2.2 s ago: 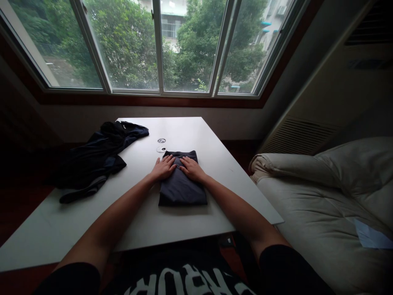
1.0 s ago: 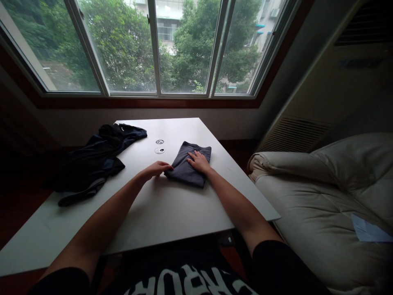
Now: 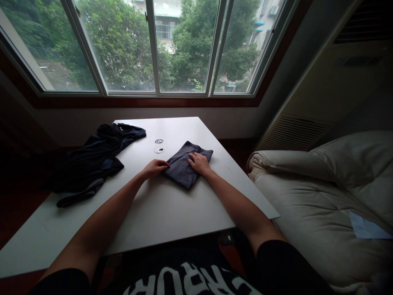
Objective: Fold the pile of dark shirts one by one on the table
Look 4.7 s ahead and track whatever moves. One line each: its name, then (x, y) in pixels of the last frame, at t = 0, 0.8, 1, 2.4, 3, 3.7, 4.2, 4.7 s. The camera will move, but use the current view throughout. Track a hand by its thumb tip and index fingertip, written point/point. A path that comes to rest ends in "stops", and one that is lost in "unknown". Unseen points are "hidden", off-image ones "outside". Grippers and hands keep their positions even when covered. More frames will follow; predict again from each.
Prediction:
folded gray shirt: (188, 165) (186, 164) (185, 163) (188, 162) (184, 170) (184, 170) (182, 170) (184, 175)
left hand: (168, 168)/(170, 168) (170, 166)/(173, 159) (183, 182)/(189, 171) (183, 182)/(189, 177) (180, 199)/(185, 200) (182, 205)/(188, 208) (187, 194)/(184, 196) (184, 210)/(177, 214)
right hand: (189, 160)/(190, 154) (189, 160)/(190, 154) (189, 160)/(190, 153) (194, 158)/(196, 151) (195, 156)/(198, 152) (189, 158)/(190, 154) (188, 161)/(186, 155) (189, 160)/(191, 159)

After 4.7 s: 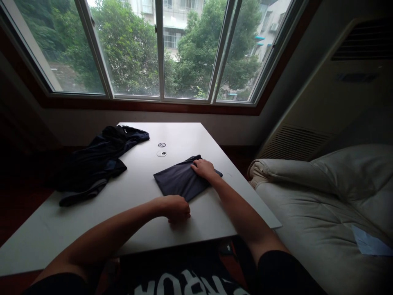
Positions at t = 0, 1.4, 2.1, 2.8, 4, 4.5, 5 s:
folded gray shirt: (186, 179) (191, 181) (191, 180) (190, 180) (189, 170) stops
left hand: (187, 214)/(179, 217) (176, 172)/(174, 165) (169, 170)/(170, 166) (173, 168)/(173, 166) unknown
right hand: (192, 165)/(194, 163) (182, 173)/(181, 166) (181, 173)/(178, 168) (183, 183)/(178, 171) (197, 171)/(199, 160) (188, 171)/(187, 161) (205, 166)/(207, 157)

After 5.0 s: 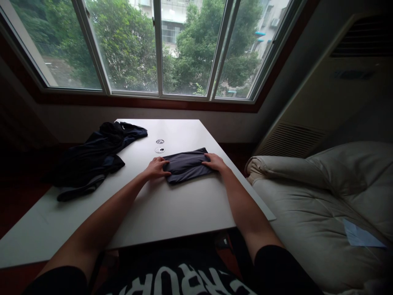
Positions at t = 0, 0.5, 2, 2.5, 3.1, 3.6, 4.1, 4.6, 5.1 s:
folded gray shirt: (187, 166) (187, 166) (191, 157) (192, 138) (198, 134) stops
left hand: (171, 174)/(170, 163) (173, 170)/(174, 163) (161, 167)/(164, 168) (160, 167)/(164, 168) (159, 166)/(162, 166) (158, 168)/(161, 166) (122, 148)/(119, 143) (107, 151)/(103, 149) (110, 140)/(110, 143)
right hand: (203, 162)/(205, 153) (196, 161)/(202, 158) (180, 177)/(181, 165) (186, 151)/(185, 147) (194, 145)/(198, 141) (198, 144)/(201, 141) (201, 145)/(201, 143) (185, 147)/(184, 148) (170, 160)/(168, 159)

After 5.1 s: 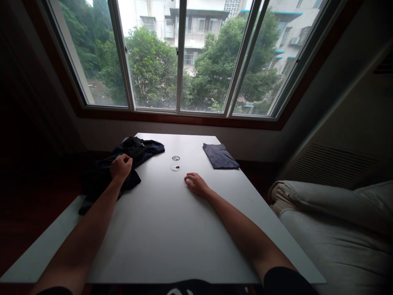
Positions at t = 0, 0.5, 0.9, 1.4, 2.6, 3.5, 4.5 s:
black polo shirt: (107, 176) (188, 216) (197, 231) (195, 233) (174, 200) (176, 201) (173, 195)
left hand: (132, 159)/(131, 160) (203, 230)/(208, 233) (169, 185)/(171, 183) (167, 181)/(170, 176) (149, 152)/(148, 154) (165, 162)/(167, 163) (139, 151)/(143, 153)
right hand: (187, 182)/(184, 180) (191, 174)/(188, 174) (182, 184)/(186, 186) (179, 202)/(171, 201) (183, 171)/(188, 180) (174, 182)/(175, 182) (193, 177)/(197, 175)

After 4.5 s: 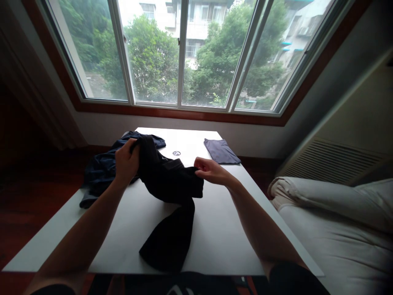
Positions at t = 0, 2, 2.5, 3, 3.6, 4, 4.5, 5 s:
black polo shirt: (174, 190) hidden (192, 108) (170, 188) (178, 217) (178, 209) (178, 204) (178, 196)

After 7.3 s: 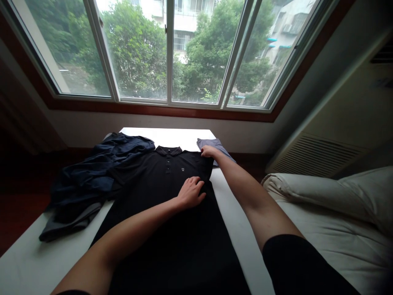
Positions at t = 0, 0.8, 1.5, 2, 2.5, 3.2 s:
black polo shirt: (171, 225) (171, 221) (171, 217) (170, 217) (172, 213) (177, 211)
left hand: (207, 196)/(207, 185) (191, 180)/(193, 172) (191, 180)/(193, 173) (168, 166)/(167, 161) (168, 163)/(162, 157) (172, 172)/(172, 164)
right hand: (202, 156)/(201, 155) (198, 157)/(197, 159) (198, 167)/(200, 165) (196, 162)/(198, 160) (182, 161)/(186, 156) (190, 160)/(191, 157)

